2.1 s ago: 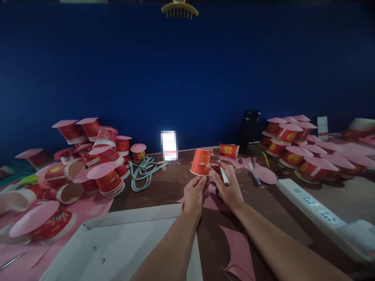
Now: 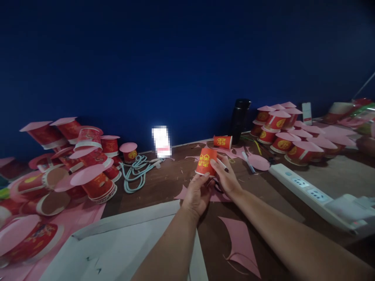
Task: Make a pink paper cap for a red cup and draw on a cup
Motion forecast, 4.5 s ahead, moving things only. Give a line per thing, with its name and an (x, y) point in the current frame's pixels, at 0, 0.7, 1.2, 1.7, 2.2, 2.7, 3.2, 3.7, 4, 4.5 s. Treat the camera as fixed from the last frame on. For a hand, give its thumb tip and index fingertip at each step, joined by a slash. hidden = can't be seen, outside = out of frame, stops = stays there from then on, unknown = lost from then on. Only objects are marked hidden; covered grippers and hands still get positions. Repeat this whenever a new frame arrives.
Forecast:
red paper cup with gold print: (206, 162) (203, 160) (207, 164) (207, 164) (207, 164) (200, 162) (204, 164) (203, 168) (195, 167) (193, 166)
left hand: (208, 173)/(208, 168) (210, 175)/(211, 173) (216, 181)/(214, 174) (216, 180)/(216, 175) (217, 181)/(218, 176) (204, 172)/(203, 170) (199, 174)/(199, 173) (209, 174)/(206, 167) (197, 169)/(197, 166) (191, 168)/(194, 165)

